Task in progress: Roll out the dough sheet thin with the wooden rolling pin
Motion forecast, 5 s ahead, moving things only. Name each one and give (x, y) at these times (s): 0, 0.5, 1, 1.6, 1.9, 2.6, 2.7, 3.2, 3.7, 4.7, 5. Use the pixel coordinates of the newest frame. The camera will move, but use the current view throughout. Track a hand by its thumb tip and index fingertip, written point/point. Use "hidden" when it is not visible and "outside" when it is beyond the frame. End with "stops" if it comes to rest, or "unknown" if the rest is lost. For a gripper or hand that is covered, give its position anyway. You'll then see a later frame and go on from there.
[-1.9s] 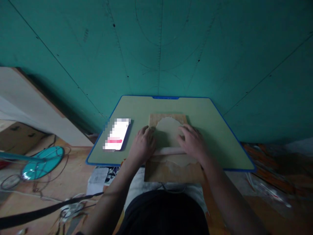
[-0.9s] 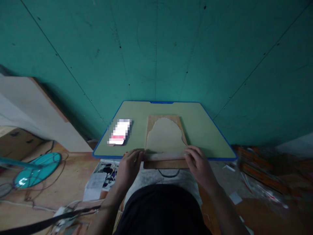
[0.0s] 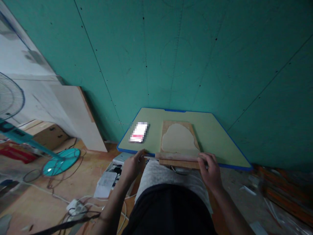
wooden rolling pin: (179, 157) (179, 157) (186, 159) (187, 163) (183, 156) (176, 148) (176, 148) (176, 151) (176, 148) (177, 151) (177, 151)
left hand: (141, 158)/(145, 151) (142, 155)/(145, 153) (141, 159)/(144, 159) (148, 153)/(151, 152) (160, 151)/(160, 156) (155, 138)/(155, 142) (155, 139)/(156, 142) (155, 144)/(158, 143) (157, 139)/(158, 138) (156, 147)/(158, 145) (157, 145)/(158, 142)
right hand: (199, 157)/(197, 155) (199, 158)/(198, 155) (204, 157)/(204, 157) (203, 149)/(203, 151) (200, 147)/(199, 149) (195, 143)/(191, 137) (195, 143)/(191, 137) (198, 147)/(191, 142) (195, 142)/(189, 137) (198, 147)/(191, 140) (196, 144)/(189, 140)

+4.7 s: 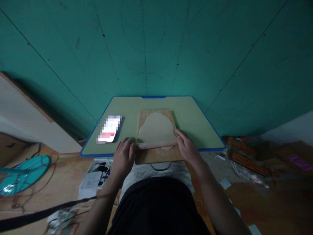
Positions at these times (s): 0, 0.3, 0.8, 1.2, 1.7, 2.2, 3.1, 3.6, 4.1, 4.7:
wooden rolling pin: (156, 144) (157, 144) (157, 149) (158, 145) (161, 146) (161, 144) (160, 141) (159, 142) (159, 142) (158, 138)
left hand: (133, 144)/(135, 140) (133, 142)/(136, 137) (137, 155)/(144, 148) (138, 146)/(145, 144) (149, 151)/(152, 140) (144, 146)/(147, 139) (136, 142)/(139, 136) (137, 138)/(140, 140) (137, 139)/(140, 141) (141, 133)/(139, 130)
right hand: (178, 136)/(172, 129) (176, 133)/(169, 130) (179, 139)/(172, 133) (177, 133)/(170, 130) (177, 143)/(171, 139) (178, 148)/(174, 141) (174, 145)/(174, 132) (174, 148)/(173, 134) (176, 150)/(174, 135) (172, 129)/(169, 122)

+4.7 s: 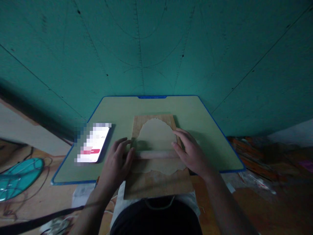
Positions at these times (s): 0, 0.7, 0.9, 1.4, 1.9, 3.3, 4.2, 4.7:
wooden rolling pin: (156, 155) (154, 156) (154, 159) (154, 168) (156, 159) (159, 131) (162, 133) (161, 134)
left hand: (134, 149)/(133, 143) (124, 152)/(131, 146) (122, 162)/(131, 152) (133, 177)/(133, 161) (131, 159)/(136, 155) (144, 116)/(142, 117) (146, 119)/(146, 122) (146, 120)/(148, 121)
right hand: (175, 142)/(171, 132) (175, 141)/(170, 125) (176, 147)/(171, 131) (181, 159)/(172, 143) (178, 149)/(170, 141) (167, 111)/(166, 113) (166, 115)/(164, 119) (166, 115)/(164, 119)

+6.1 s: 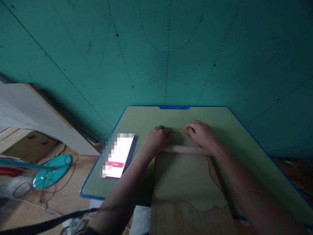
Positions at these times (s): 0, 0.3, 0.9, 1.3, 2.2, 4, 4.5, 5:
wooden rolling pin: (184, 149) (184, 150) (183, 150) (183, 150) (183, 151) (176, 152) stops
right hand: (190, 128)/(184, 130) (190, 129)/(184, 132) (188, 130)/(182, 132) (187, 131)/(180, 133) (184, 132)/(179, 134) (184, 133)/(178, 135) (183, 133)/(177, 135) (182, 131)/(175, 130)

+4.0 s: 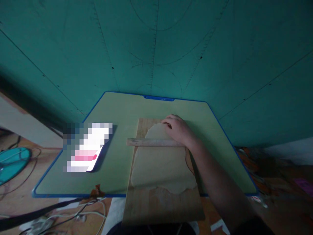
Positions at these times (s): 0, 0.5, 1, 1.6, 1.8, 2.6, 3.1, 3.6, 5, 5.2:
wooden rolling pin: (157, 142) (157, 142) (157, 142) (161, 137) (158, 130) (158, 123) (159, 123) (159, 120) (157, 124) (157, 124)
right hand: (167, 124)/(161, 126) (166, 124)/(160, 126) (165, 122)/(158, 120) (159, 147)/(157, 131) (158, 126)/(158, 117) (164, 116)/(163, 119) (160, 126)/(162, 125) (162, 123)/(163, 123) (163, 127)/(162, 130) (163, 127)/(163, 131)

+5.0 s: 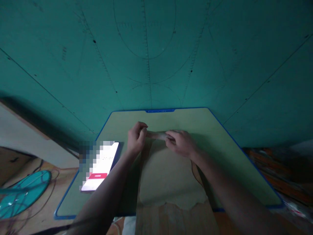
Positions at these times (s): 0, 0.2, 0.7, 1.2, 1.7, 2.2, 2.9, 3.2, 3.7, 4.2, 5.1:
wooden rolling pin: (161, 136) (161, 136) (162, 137) (161, 137) (161, 138) (162, 138) (165, 139) (165, 139) (167, 138) (170, 136) (169, 139)
left hand: (144, 128)/(147, 129) (146, 127)/(147, 131) (145, 130)/(149, 132) (146, 131)/(150, 132) (147, 131)/(151, 132) (146, 130)/(151, 130) (164, 141)/(155, 143) (160, 143)/(156, 138) (154, 141)/(157, 138) (164, 142)/(159, 141) (160, 137)/(156, 144)
right hand: (166, 139)/(166, 141) (166, 138)/(167, 142) (167, 141)/(171, 145) (167, 140)/(170, 144) (168, 140)/(169, 145) (166, 142)/(174, 144) (173, 143)/(171, 141) (174, 142)/(175, 142) (172, 143)/(179, 142) (184, 117)/(183, 124) (178, 135)/(175, 130)

